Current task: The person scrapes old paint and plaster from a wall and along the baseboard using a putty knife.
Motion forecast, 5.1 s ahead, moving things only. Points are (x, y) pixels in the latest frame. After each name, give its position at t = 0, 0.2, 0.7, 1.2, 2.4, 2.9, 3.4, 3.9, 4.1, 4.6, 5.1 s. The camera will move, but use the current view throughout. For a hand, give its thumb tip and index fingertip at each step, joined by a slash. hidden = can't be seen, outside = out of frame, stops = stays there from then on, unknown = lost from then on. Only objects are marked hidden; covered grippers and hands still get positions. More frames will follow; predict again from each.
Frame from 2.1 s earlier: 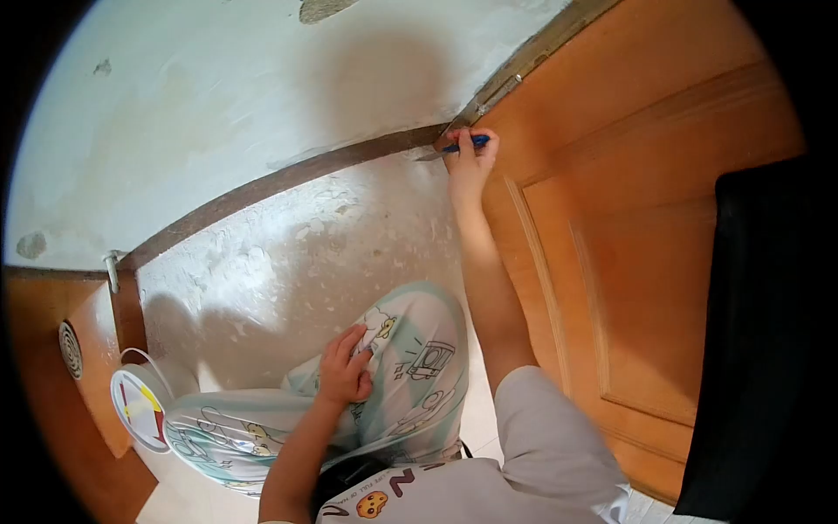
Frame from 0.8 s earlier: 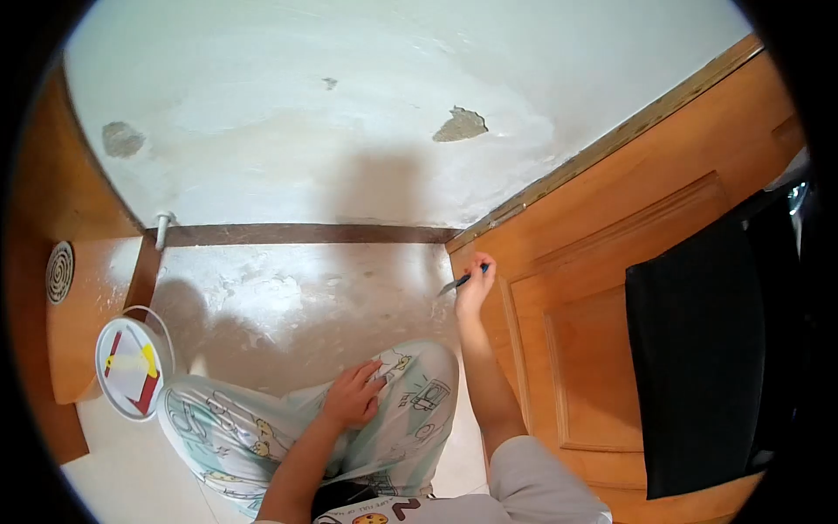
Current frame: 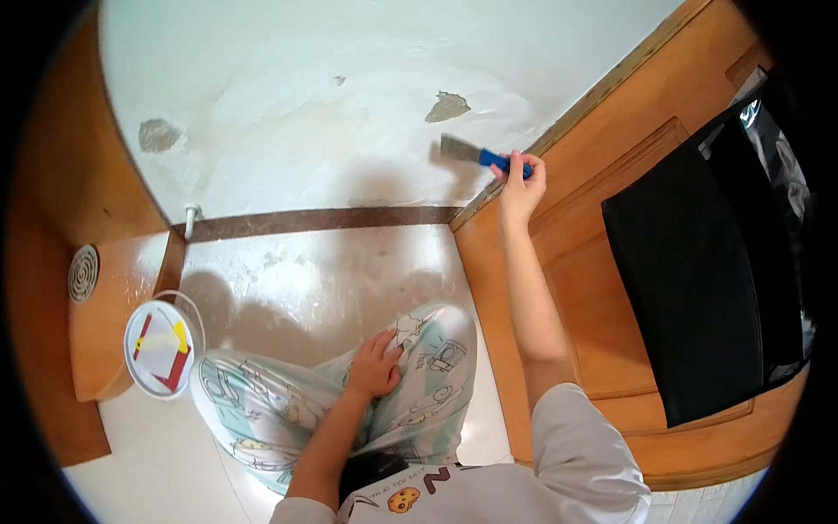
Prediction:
blue-handled putty knife: (484, 157) (489, 135) (488, 122) (481, 118) (456, 118) (431, 107) (464, 105) (491, 103) (486, 99) (484, 98) (492, 114)
right hand: (519, 152)/(516, 157) (523, 137)/(522, 142) (523, 120)/(519, 126) (513, 111)/(508, 115) (488, 100)/(487, 108) (450, 88)/(456, 95) (479, 97)/(498, 96) (503, 91)/(522, 88) (489, 89)/(508, 79) (485, 91)/(502, 79) (497, 106)/(512, 96)

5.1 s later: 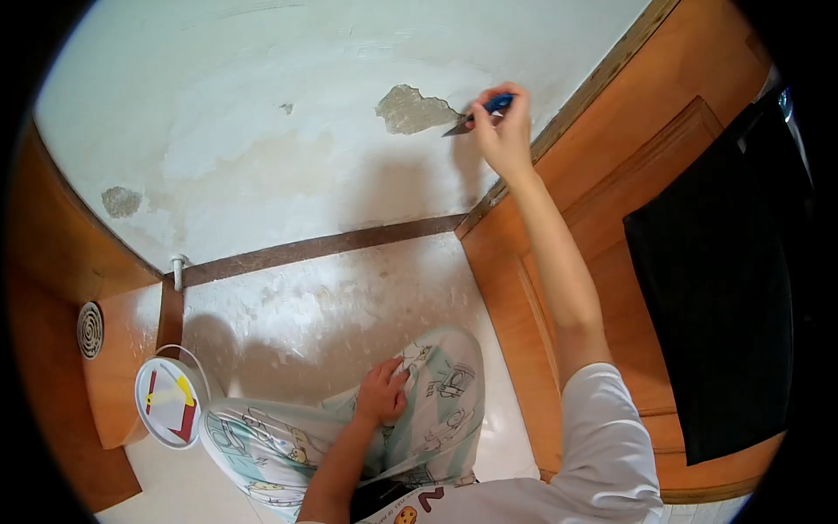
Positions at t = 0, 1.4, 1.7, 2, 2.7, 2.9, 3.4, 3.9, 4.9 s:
blue-handled putty knife: (474, 115) (525, 75) (503, 77) (510, 65) (479, 61) (477, 61) (444, 57) (405, 74) (394, 141)
right hand: (479, 105)/(495, 89) (532, 64)/(558, 62) (516, 60)/(541, 55) (524, 50)/(549, 48) (476, 42)/(502, 36) (489, 43)/(517, 41) (442, 40)/(474, 32) (408, 52)/(434, 42) (392, 124)/(414, 113)

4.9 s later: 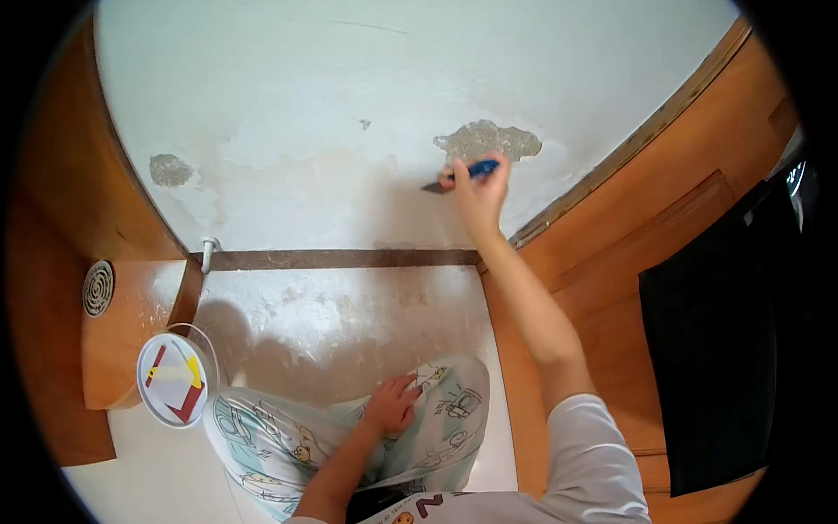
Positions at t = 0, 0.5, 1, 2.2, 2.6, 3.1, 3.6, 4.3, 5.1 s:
blue-handled putty knife: (456, 177) (451, 326) (451, 329) (414, 309) (491, 341) (502, 354) (435, 286) (454, 304) (494, 297)
left hand: (408, 400)/(417, 386) (408, 408)/(403, 387) (416, 403)/(407, 386) (407, 398)/(395, 381) (405, 408)/(393, 388) (405, 408)/(396, 386) (403, 406)/(394, 384) (405, 405)/(394, 384) (417, 417)/(405, 388)
right hand: (456, 161)/(477, 155) (450, 312)/(454, 312) (465, 315)/(456, 315) (399, 309)/(405, 302) (520, 332)/(513, 342) (515, 352)/(509, 357) (444, 287)/(443, 289) (461, 297)/(465, 300) (509, 291)/(508, 293)

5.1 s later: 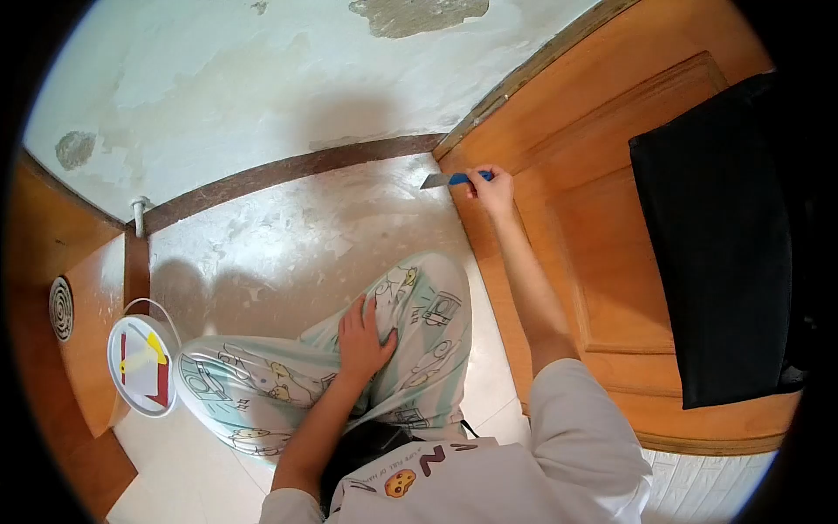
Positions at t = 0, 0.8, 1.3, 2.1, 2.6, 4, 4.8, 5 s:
blue-handled putty knife: (454, 179) (426, 124) (410, 155) (439, 138) (420, 121) (418, 211) (404, 134) (421, 120)
left hand: (392, 331)/(371, 300) (378, 312)/(362, 293) stops
right hand: (470, 171)/(470, 174) (428, 121)/(436, 120) (404, 150)/(409, 149) (461, 122)/(459, 126) (427, 104)/(431, 111) (431, 206)/(430, 203) (414, 138)/(415, 134) (433, 123)/(436, 121)

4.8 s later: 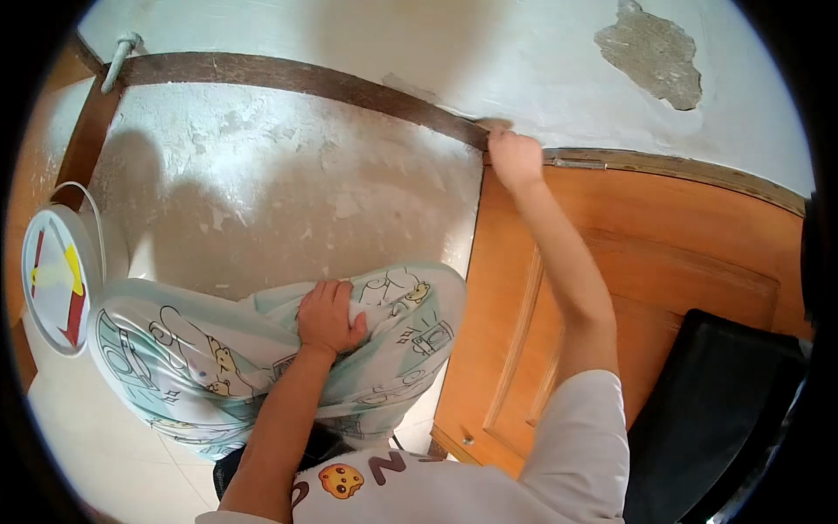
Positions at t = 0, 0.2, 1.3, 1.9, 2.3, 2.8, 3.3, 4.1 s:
blue-handled putty knife: (492, 130) (525, 132) (524, 138) (523, 138) (526, 140) (475, 123) (459, 121) (497, 143)
right hand: (501, 141)/(503, 138) (537, 145)/(540, 144) (538, 149)/(540, 150) (524, 145)/(533, 146) (534, 156)/(538, 152) (487, 137)/(493, 132) (458, 125)/(467, 125) (497, 152)/(502, 161)

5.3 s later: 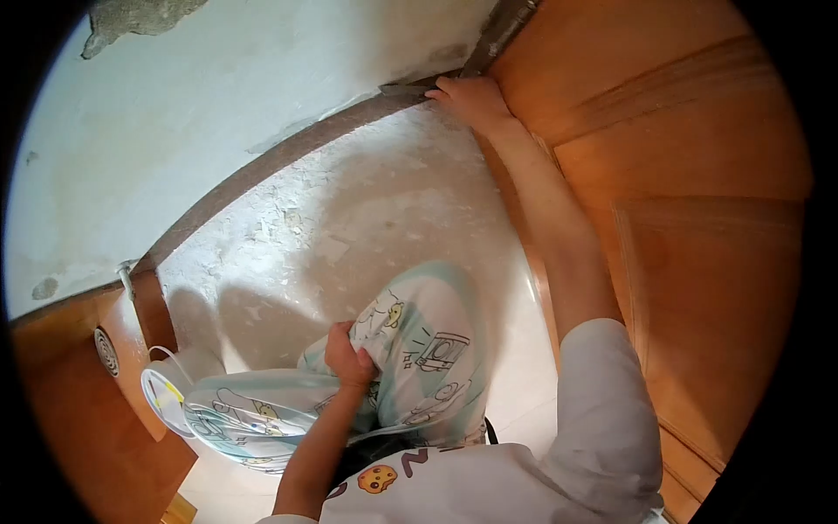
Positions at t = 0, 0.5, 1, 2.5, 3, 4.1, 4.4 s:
blue-handled putty knife: (426, 88) (421, 87) (405, 98) (397, 92) (404, 181) hidden hidden
left hand: (367, 343)/(354, 323) (366, 342)/(351, 320) (369, 340)/(356, 318) (363, 341)/(353, 322) (360, 338)/(348, 323) (158, 346)/(163, 335) (160, 341)/(165, 332)
right hand: (427, 97)/(447, 95) (427, 92)/(448, 92) (410, 102)/(430, 99) (399, 98)/(419, 99) (406, 193)/(415, 184) unknown

